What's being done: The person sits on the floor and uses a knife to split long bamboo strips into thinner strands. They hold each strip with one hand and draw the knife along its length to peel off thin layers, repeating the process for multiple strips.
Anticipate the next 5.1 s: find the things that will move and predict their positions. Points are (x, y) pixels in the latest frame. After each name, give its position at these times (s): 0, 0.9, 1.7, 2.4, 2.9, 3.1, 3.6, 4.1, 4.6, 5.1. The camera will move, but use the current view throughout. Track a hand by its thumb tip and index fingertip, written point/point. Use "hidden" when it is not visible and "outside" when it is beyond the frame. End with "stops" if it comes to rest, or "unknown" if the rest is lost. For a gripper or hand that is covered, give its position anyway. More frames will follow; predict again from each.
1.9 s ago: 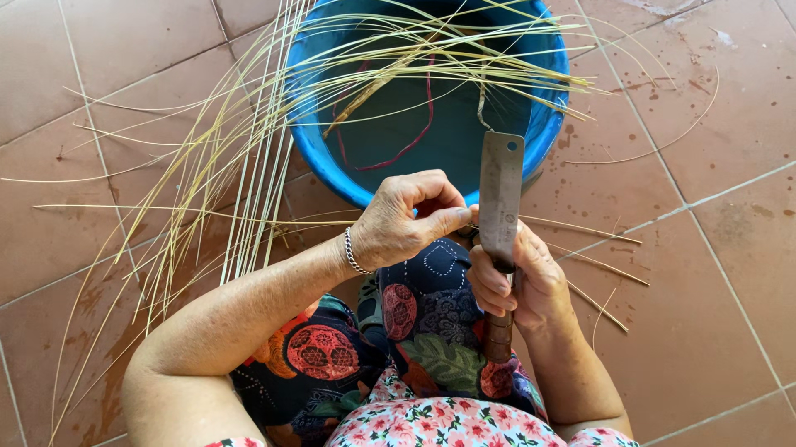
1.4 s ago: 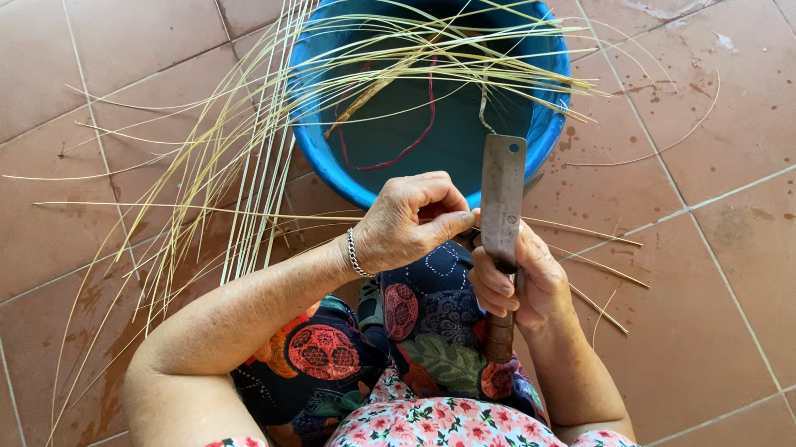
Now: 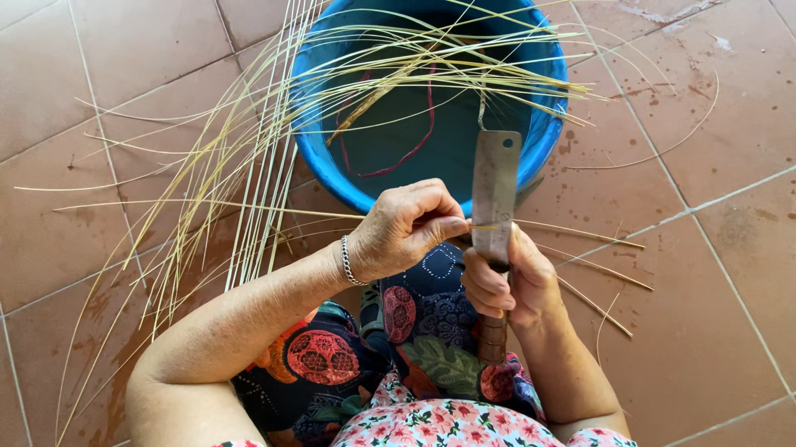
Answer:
cleaver knife with wooden handle: (494, 236) (489, 231) (508, 305) (532, 395) (590, 258) (589, 219) (659, 171) (648, 146) (647, 144) (639, 150)
long thin bamboo strip: (323, 214) (331, 226) (351, 319) (310, 318) (442, 329) (448, 303) (437, 241) (415, 202) (400, 176) (392, 174)
left hand: (465, 227)/(455, 222) (460, 220)/(448, 222) (398, 423)/(426, 419) (422, 444)/(446, 428) (440, 340)/(431, 328) (444, 315)/(437, 303) (426, 253)/(407, 249) (408, 211)/(403, 207) (393, 185)/(390, 183) (385, 179)/(381, 178)
right hand: (523, 231)/(472, 227) (516, 219)/(464, 220) (517, 420)/(500, 434) (572, 410)/(520, 424) (631, 253)/(554, 251) (633, 206)/(562, 201) (702, 163)/(635, 155) (690, 128)/(637, 127) (682, 126)/(642, 119) (670, 133)/(637, 128)

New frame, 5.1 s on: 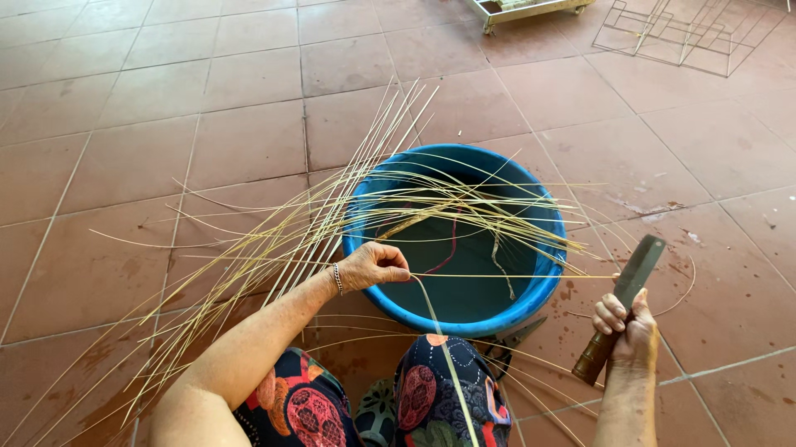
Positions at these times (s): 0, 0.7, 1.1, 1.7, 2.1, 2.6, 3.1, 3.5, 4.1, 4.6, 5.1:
cleaver knife with wooden handle: (623, 298) (573, 292) (503, 297) (447, 430) (482, 407) (526, 378) (568, 315) (579, 287) (573, 285) (588, 288) (588, 299)
long thin bamboo strip: (413, 276) (475, 244) (523, 266) (438, 419) outside (443, 373) (432, 304) (447, 283) (424, 265) (406, 258) (396, 255)
left hand: (408, 277)/(404, 276) (421, 260)/(418, 260) (459, 280)/(454, 279) (425, 379)/(425, 377) (363, 372)/(362, 364) (433, 376)/(416, 354) (422, 303)/(414, 296) (415, 276)/(411, 271) (406, 263)/(408, 261) (397, 261)/(392, 258) (389, 256)/(378, 255)
right hand: (647, 288)/(619, 279) (603, 280)/(562, 259) (523, 276)/(487, 269) (494, 439)/(454, 439) outside (552, 398)/(489, 377) (599, 311)/(556, 290) (606, 277)/(574, 261) (595, 272)/(569, 266) (609, 278)/(585, 267) (611, 290)/(586, 280)

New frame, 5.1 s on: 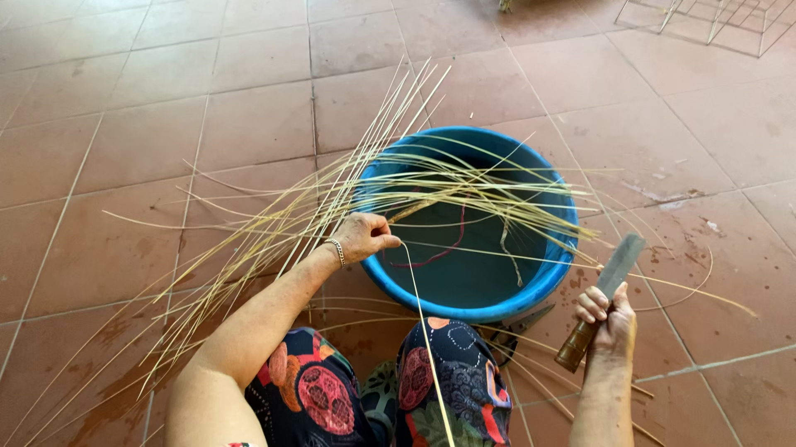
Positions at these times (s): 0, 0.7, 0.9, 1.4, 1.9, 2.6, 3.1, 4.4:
cleaver knife with wooden handle: (603, 292) (500, 287) (486, 284) (464, 276) hidden hidden (541, 381) (594, 367)
long thin bamboo strip: (405, 242) (480, 257) (485, 264) (486, 269) (485, 320) (505, 268) (396, 166) hidden
long thin bamboo strip: (535, 341) (535, 341) (535, 341) (535, 341) (535, 341) (535, 341) (535, 341) (518, 325)
left hand: (398, 243)/(387, 241) (448, 263)/(447, 269) (457, 267)/(452, 274) (456, 267)/(449, 266) (444, 301)/(441, 300) (444, 244)/(455, 244) (336, 145)/(343, 148) (446, 262)/(453, 260)
right hand: (629, 282)/(603, 272) (519, 266)/(477, 263) (502, 263)/(467, 257) (468, 273)/(457, 269) (402, 320)/(399, 312) (418, 320)/(415, 296) (546, 366)/(529, 353) (590, 351)/(588, 356)

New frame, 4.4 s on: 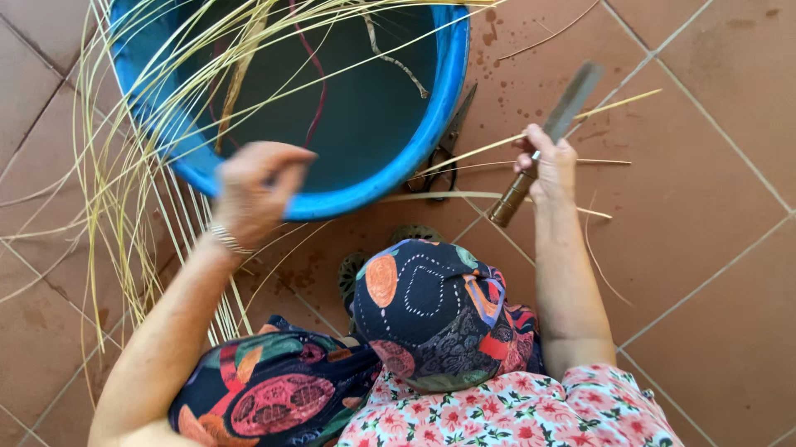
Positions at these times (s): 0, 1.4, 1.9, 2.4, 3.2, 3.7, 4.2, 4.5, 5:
cleaver knife with wooden handle: (545, 143) (415, 182) (441, 199) (381, 266) (371, 288) (369, 287) (367, 287) (365, 289) (374, 279)
long thin bamboo strip: (435, 168) outside outside outside outside outside outside outside outside
left hand: (297, 164)/(303, 155) (337, 224)/(332, 189) (299, 238)/(303, 220) (317, 270)/(316, 250) (317, 275)/(321, 266) (322, 276)/(324, 271) (327, 276)/(322, 274) (329, 276)/(321, 276) (315, 273)/(314, 262)
right hand: (534, 128)/(534, 133) (374, 201)/(374, 203) (455, 199)/(410, 167) (401, 268)/(344, 227) (393, 286)/(332, 254) (391, 291)/(331, 258) (392, 285)/(331, 266) (391, 287)/(335, 270) (399, 277)/(338, 255)

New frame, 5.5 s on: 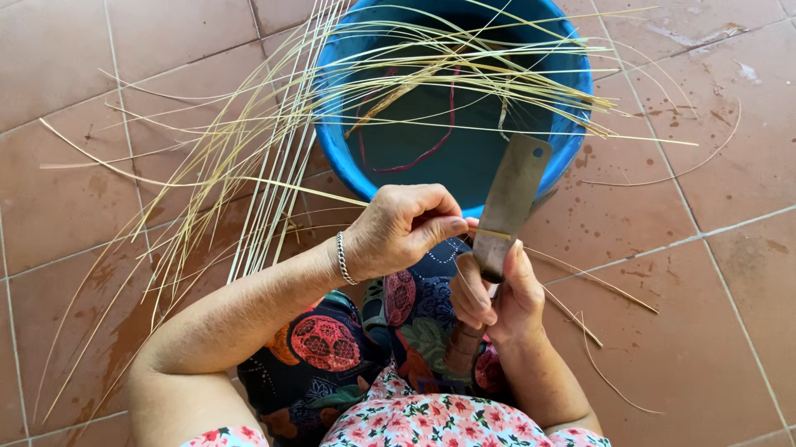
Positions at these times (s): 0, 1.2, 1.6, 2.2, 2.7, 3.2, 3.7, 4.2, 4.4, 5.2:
cleaver knife with wooden handle: (495, 242) (479, 253) (433, 412) (526, 362) (583, 193) (605, 149) (479, 196) (472, 199) (472, 199) (498, 172)
long thin bamboo strip: (274, 183) (298, 198) (335, 257) (333, 251) (403, 223) (390, 179) (441, 176) (458, 183) (463, 185) (425, 171)
left hand: (464, 225)/(456, 222) (451, 247)/(448, 242) (397, 394)/(425, 384) (423, 364)/(418, 329) (396, 232)/(394, 223) (381, 190)/(373, 183) (434, 179)/(419, 180) (451, 187)/(429, 189) (457, 190)/(435, 191) (417, 173)/(419, 170)
right hand: (526, 242)/(469, 221) (511, 258)/(463, 236) (487, 404)/(443, 406) (560, 385)/(490, 367) (624, 185)/(570, 203) (647, 137)/(599, 151) (504, 182)/(451, 164) (494, 182)/(457, 187) (495, 182)/(460, 185) (518, 149)/(477, 150)

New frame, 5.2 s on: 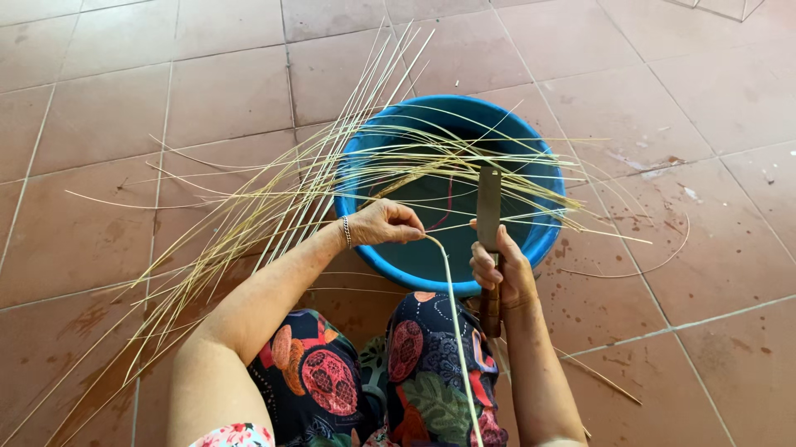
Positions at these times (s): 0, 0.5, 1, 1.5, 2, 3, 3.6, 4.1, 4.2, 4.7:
cleaver knife with wooden handle: (489, 242) (495, 240) (499, 238) (482, 254) (475, 259) (482, 260) (478, 260) (472, 255) (473, 255) (480, 262)
long thin bamboo strip: (428, 235) (405, 227) (442, 213) (514, 225) (518, 241) (521, 239) (520, 240) (524, 233) (525, 232) (526, 252)
left hand: (421, 236)/(422, 235) (397, 229)/(388, 229) (401, 215)/(397, 218) (453, 230)/(444, 234) (459, 240)/(450, 244) (453, 240)/(441, 244) (455, 242)/(444, 246) (456, 242)/(448, 243) (456, 242)/(448, 243) (449, 253)/(441, 253)
right hand: (506, 225)/(473, 223) (509, 222)/(484, 220) (518, 220)/(486, 211) (500, 233)/(458, 225) (495, 244)/(461, 241) (502, 243)/(458, 236) (499, 243)/(460, 242) (496, 239)/(461, 242) (495, 241)/(460, 242) (504, 252)/(456, 244)

